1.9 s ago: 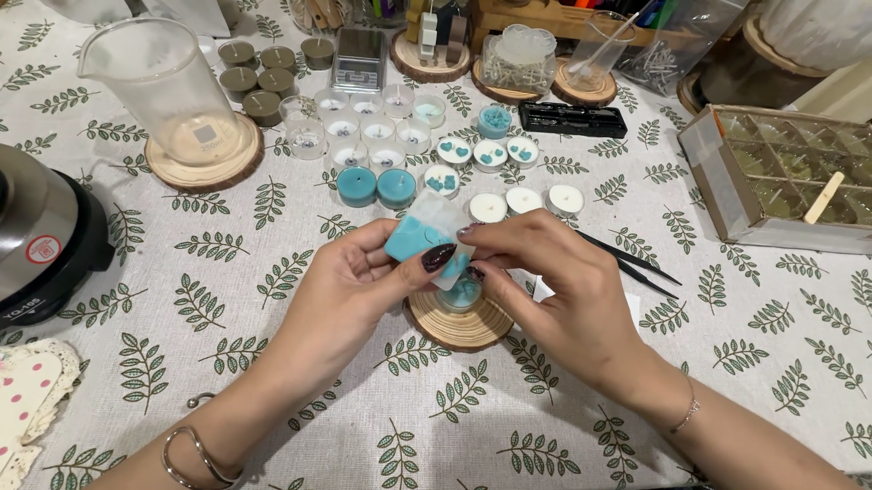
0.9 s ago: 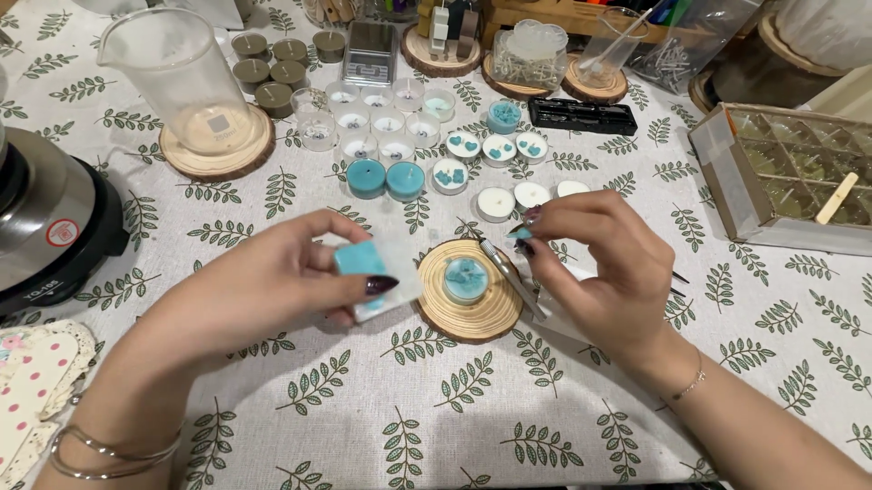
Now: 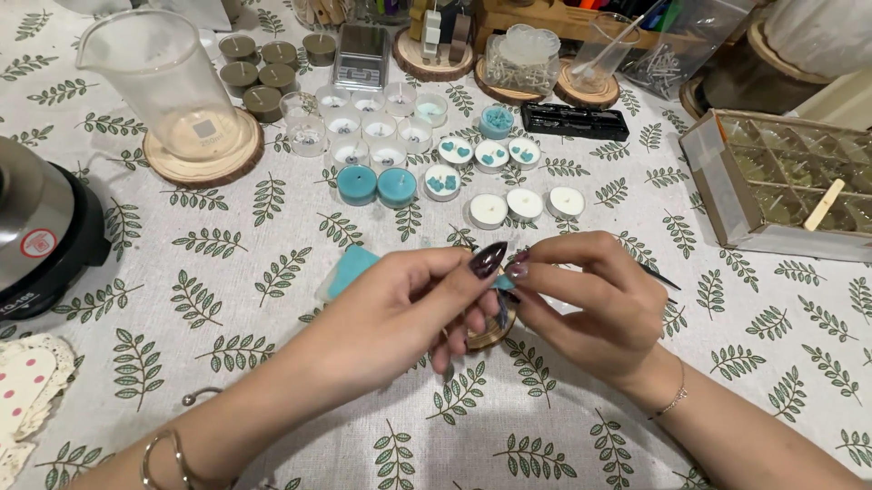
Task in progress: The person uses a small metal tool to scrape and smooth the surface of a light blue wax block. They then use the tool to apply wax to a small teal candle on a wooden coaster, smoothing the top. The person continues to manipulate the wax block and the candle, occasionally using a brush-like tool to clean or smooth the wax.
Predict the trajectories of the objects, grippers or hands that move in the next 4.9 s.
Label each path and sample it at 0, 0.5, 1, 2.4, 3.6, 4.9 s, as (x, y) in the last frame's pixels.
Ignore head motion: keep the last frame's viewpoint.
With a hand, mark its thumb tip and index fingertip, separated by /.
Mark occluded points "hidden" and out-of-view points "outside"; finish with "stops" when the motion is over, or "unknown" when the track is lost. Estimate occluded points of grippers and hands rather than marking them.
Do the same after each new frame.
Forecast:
small teal wax cutout: (504, 283) (489, 264) (483, 268) (495, 259) (521, 212) (489, 202)
left hand: (480, 272)/(486, 317) (472, 269)/(472, 277) (466, 270)/(463, 277) (453, 258)/(459, 277) (423, 233)/(427, 246) (416, 226)/(417, 243)
right hand: (513, 285)/(526, 264) (500, 295)/(497, 252) (505, 284)/(485, 267) (514, 269)/(495, 264) (533, 221)/(530, 218) (500, 198)/(498, 193)

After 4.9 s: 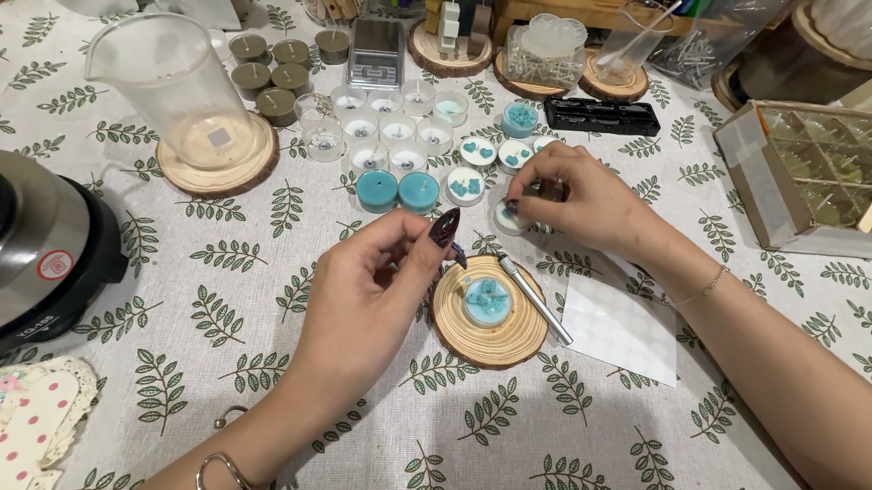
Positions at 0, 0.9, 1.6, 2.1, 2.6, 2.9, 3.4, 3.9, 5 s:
small teal wax cutout: (510, 211) hidden (510, 211) (510, 211) (511, 213) hidden hidden hidden (468, 178)
left hand: (440, 245)/(441, 262) (418, 228)/(469, 252) (396, 208)/(432, 217) (396, 210)/(425, 213) (395, 209)/(417, 206) (396, 207)/(418, 205) (394, 207)/(419, 204) stops
right hand: (522, 208)/(520, 202) (484, 251)/(474, 236) (501, 314)/(494, 298) (542, 245)/(537, 240) (522, 224)/(519, 211) (522, 222)/(518, 209) (522, 232)/(523, 221) (513, 198)/(516, 192) (487, 159)/(475, 160)

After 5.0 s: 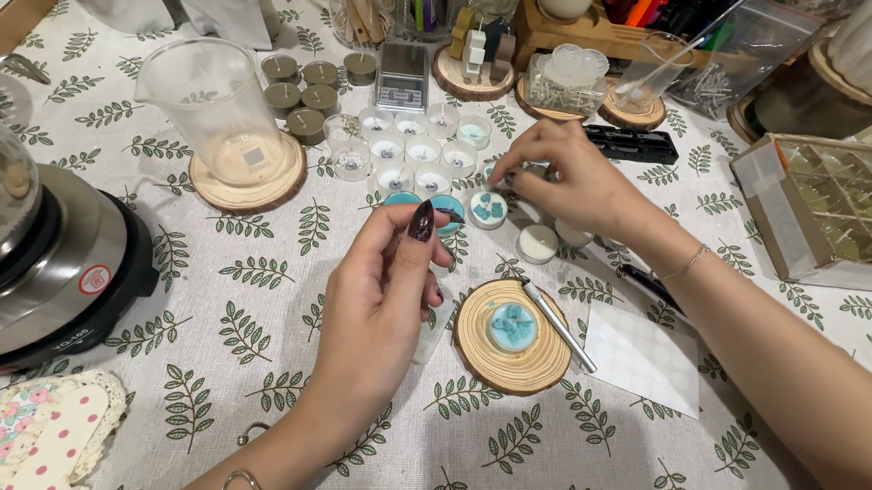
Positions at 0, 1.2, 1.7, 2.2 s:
light blue wax block with translucent white backing: (429, 328) (433, 318) (463, 267) (548, 305)
left hand: (426, 229)/(451, 227) (439, 356)/(418, 265) (457, 324)/(457, 210) (527, 344)/(515, 237)
right hand: (511, 184)/(498, 184) (630, 254)/(609, 229) (577, 298)/(538, 263) (579, 311)/(539, 292)

